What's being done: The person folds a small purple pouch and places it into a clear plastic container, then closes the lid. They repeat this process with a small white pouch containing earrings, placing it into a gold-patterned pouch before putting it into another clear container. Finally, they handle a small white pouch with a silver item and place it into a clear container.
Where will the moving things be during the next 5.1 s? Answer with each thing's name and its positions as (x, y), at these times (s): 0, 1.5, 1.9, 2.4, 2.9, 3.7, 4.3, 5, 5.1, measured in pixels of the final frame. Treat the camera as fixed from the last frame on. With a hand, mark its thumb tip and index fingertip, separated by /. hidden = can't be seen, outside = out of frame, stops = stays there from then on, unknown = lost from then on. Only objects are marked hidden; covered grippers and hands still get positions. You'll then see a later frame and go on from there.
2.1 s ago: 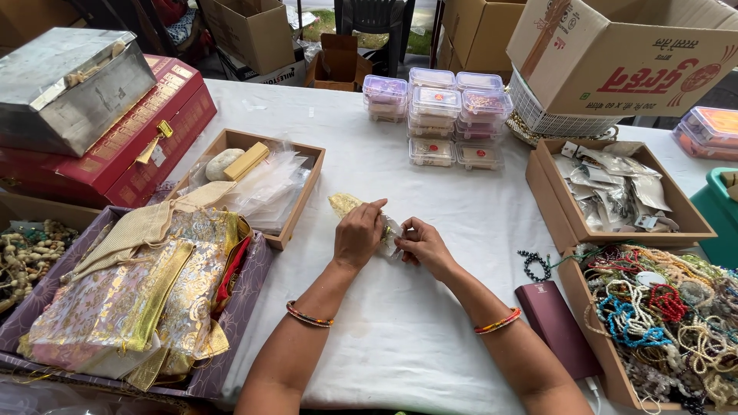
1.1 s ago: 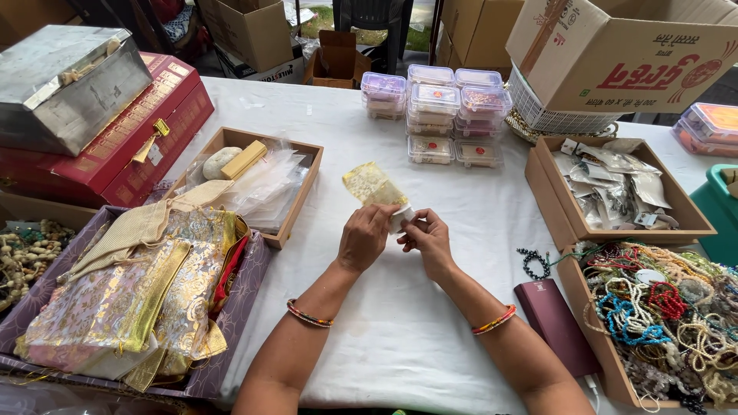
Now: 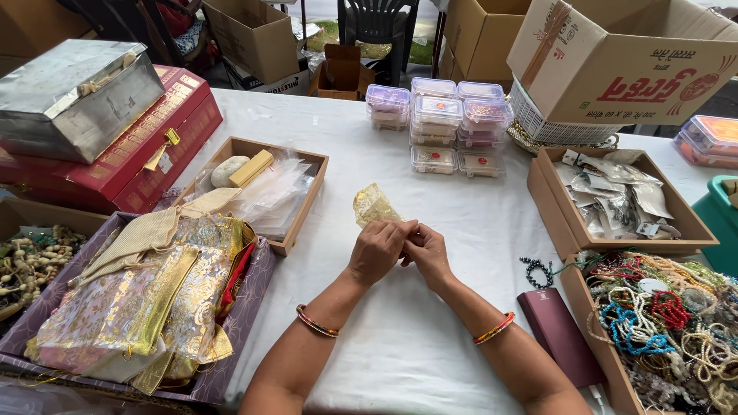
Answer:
small gold-patterned pouch: (376, 209) (394, 205) (388, 210) (387, 212) (403, 211) (406, 219) (402, 220) (404, 234) (405, 238)
small white and clear jewelry packet: hidden (417, 228) (410, 233) (405, 241) (415, 237) (406, 238) (409, 239) (420, 216) (417, 218)
left hand: (403, 234)/(410, 217) (405, 224)/(389, 208) (404, 228)/(400, 216) (405, 232)/(393, 209) (408, 240)/(370, 193) (396, 232)/(394, 231) (391, 238)/(394, 231) (398, 227)/(392, 209) (403, 233)/(400, 222)
right hand: (401, 235)/(402, 237) (414, 226)/(423, 222) (409, 232)/(424, 225) (413, 230)/(415, 223) (417, 232)/(424, 229) (404, 246)/(410, 233) (421, 240)/(418, 227) (416, 229)/(413, 221) (415, 229)/(412, 219)

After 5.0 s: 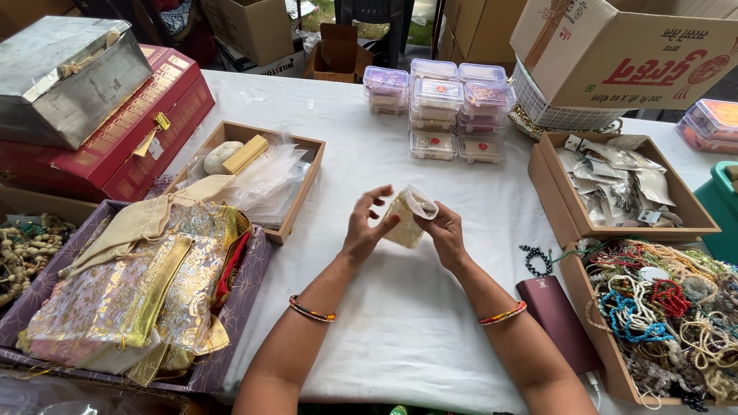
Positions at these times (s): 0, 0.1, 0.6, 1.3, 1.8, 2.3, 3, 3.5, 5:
small gold-patterned pouch: (404, 222) (405, 226) (401, 236) (400, 240) (399, 238) (399, 236) (406, 217) (399, 209) (393, 224)
small white and clear jewelry packet: (420, 204) (416, 205) (407, 210) (406, 219) (400, 223) hidden hidden hidden hidden
left hand: (397, 216)/(392, 197) (403, 221)/(399, 210) (400, 217)/(397, 220) (396, 221)/(395, 214) (392, 224)/(395, 221) (391, 225)/(397, 224) (395, 222)/(402, 206) (405, 239)/(413, 232) (390, 228)/(395, 199)
right hand: (415, 217)/(412, 209) (415, 217)/(411, 207) (414, 216)/(409, 213) (415, 221)/(411, 217) (416, 222)/(405, 220) (418, 214)/(409, 221) (412, 223)/(413, 206) (430, 209)/(420, 203) (414, 221)/(415, 200)

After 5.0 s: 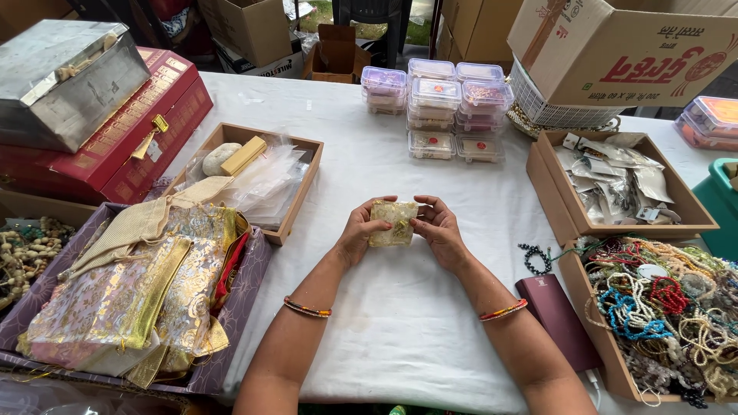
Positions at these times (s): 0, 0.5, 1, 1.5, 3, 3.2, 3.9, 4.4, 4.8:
small white and clear jewelry packet: hidden hidden hidden (428, 239) (396, 224) (397, 230) (391, 225) (398, 212) (393, 214)
left hand: (389, 226)/(394, 198) (388, 213)/(393, 211) (384, 209)/(390, 207) (379, 205)/(390, 206) (396, 219)/(393, 210) (388, 221)/(393, 212) (386, 233)/(389, 225) (390, 216)/(387, 206) (385, 212)/(377, 211)
right hand: (413, 219)/(414, 198) (409, 224)/(404, 205) (414, 220)/(418, 210) (422, 217)/(428, 212) (416, 219)/(413, 211) (416, 220)/(410, 215) (402, 232)/(400, 228) (407, 218)/(416, 216) (405, 226)/(400, 222)

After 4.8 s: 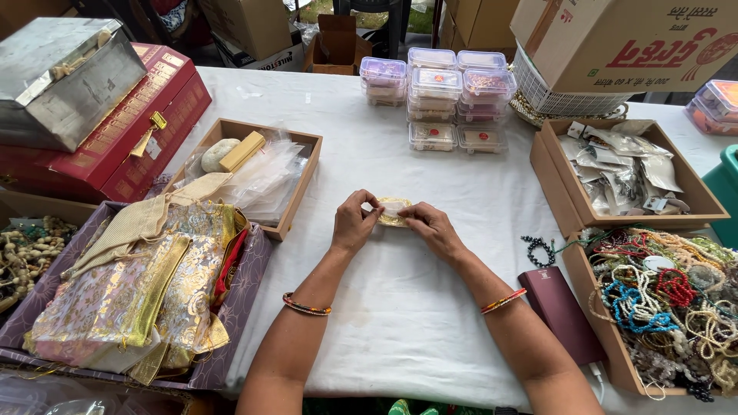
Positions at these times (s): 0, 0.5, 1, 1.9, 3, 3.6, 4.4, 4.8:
small gold-patterned pouch: (393, 212) (393, 209) (395, 212) (397, 210) (395, 216) (397, 221) (396, 224) (404, 226)
left hand: (384, 207)/(376, 206) (392, 216)/(387, 202) (387, 217)/(388, 209) (388, 213)/(388, 204) (389, 215)/(390, 211) (392, 224)/(396, 217) (391, 222)/(394, 215) (348, 246)/(341, 225)
right hand: (405, 221)/(400, 216) (402, 222)/(395, 212) (405, 224)/(400, 210) (410, 212)/(403, 206) (410, 211)/(408, 204) (410, 217)/(404, 215) (409, 216)/(401, 219) (414, 210)/(406, 212)

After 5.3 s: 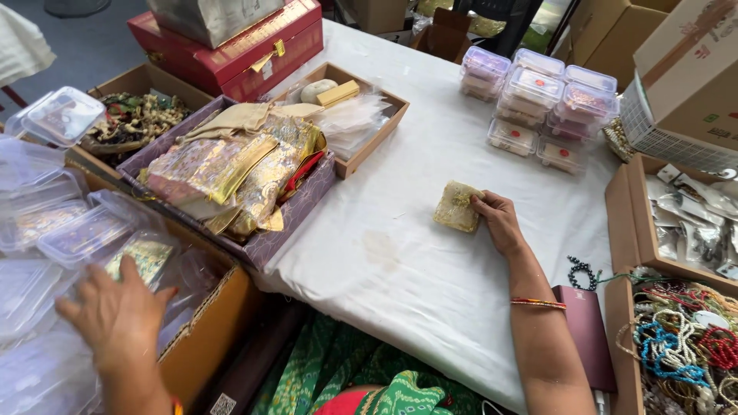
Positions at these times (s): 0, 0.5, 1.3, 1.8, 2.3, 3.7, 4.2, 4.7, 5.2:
small gold-patterned pouch: (458, 206) (454, 210) (458, 215) (458, 215) (459, 218) (458, 202) (457, 213) (465, 210) (471, 225)
clear plastic container with hinged lid: hidden hidden (142, 304) (143, 298) (146, 283) (458, 189) (461, 223) (458, 235) (458, 235)
right hand: (473, 195)/(466, 199) (465, 197)/(458, 199) (470, 203)/(463, 204) (471, 203)/(464, 204) (471, 204)/(464, 206) (473, 198)/(472, 194) (471, 205)/(467, 203) (479, 201)/(480, 191) (478, 204)/(470, 203)

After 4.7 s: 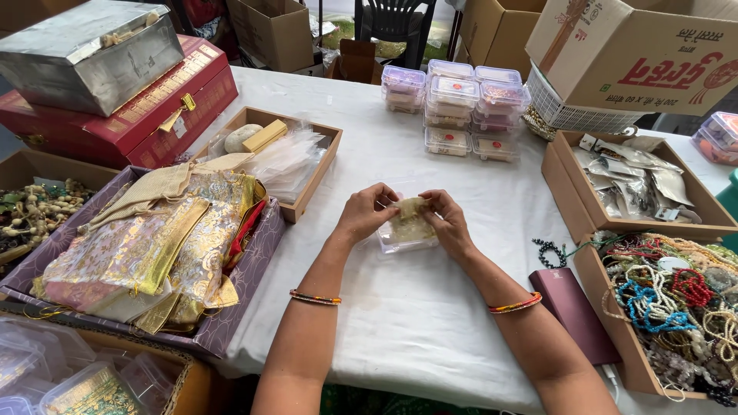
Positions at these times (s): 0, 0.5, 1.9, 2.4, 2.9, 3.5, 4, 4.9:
small gold-patterned pouch: (411, 219) (420, 233) (409, 242) (408, 242) (406, 250) (403, 249) (403, 232) (397, 231)
clear plastic container with hinged lid: (407, 235) (407, 235) (407, 235) (407, 235) (407, 235) (404, 252) (403, 234) (399, 232)
left hand: (399, 211)/(395, 201) (404, 230)/(413, 207) (392, 229)/(396, 220) (394, 244)/(398, 222) (405, 238)/(405, 234) (397, 239)/(396, 237) (391, 216)/(385, 219) (388, 240)/(391, 224)
right hand: (422, 207)/(420, 197) (422, 210)/(413, 211) (425, 224)/(418, 220) (419, 250)/(408, 226) (414, 252)/(413, 238) (413, 263)/(411, 243) (405, 241)/(404, 221) (406, 244)/(399, 230)

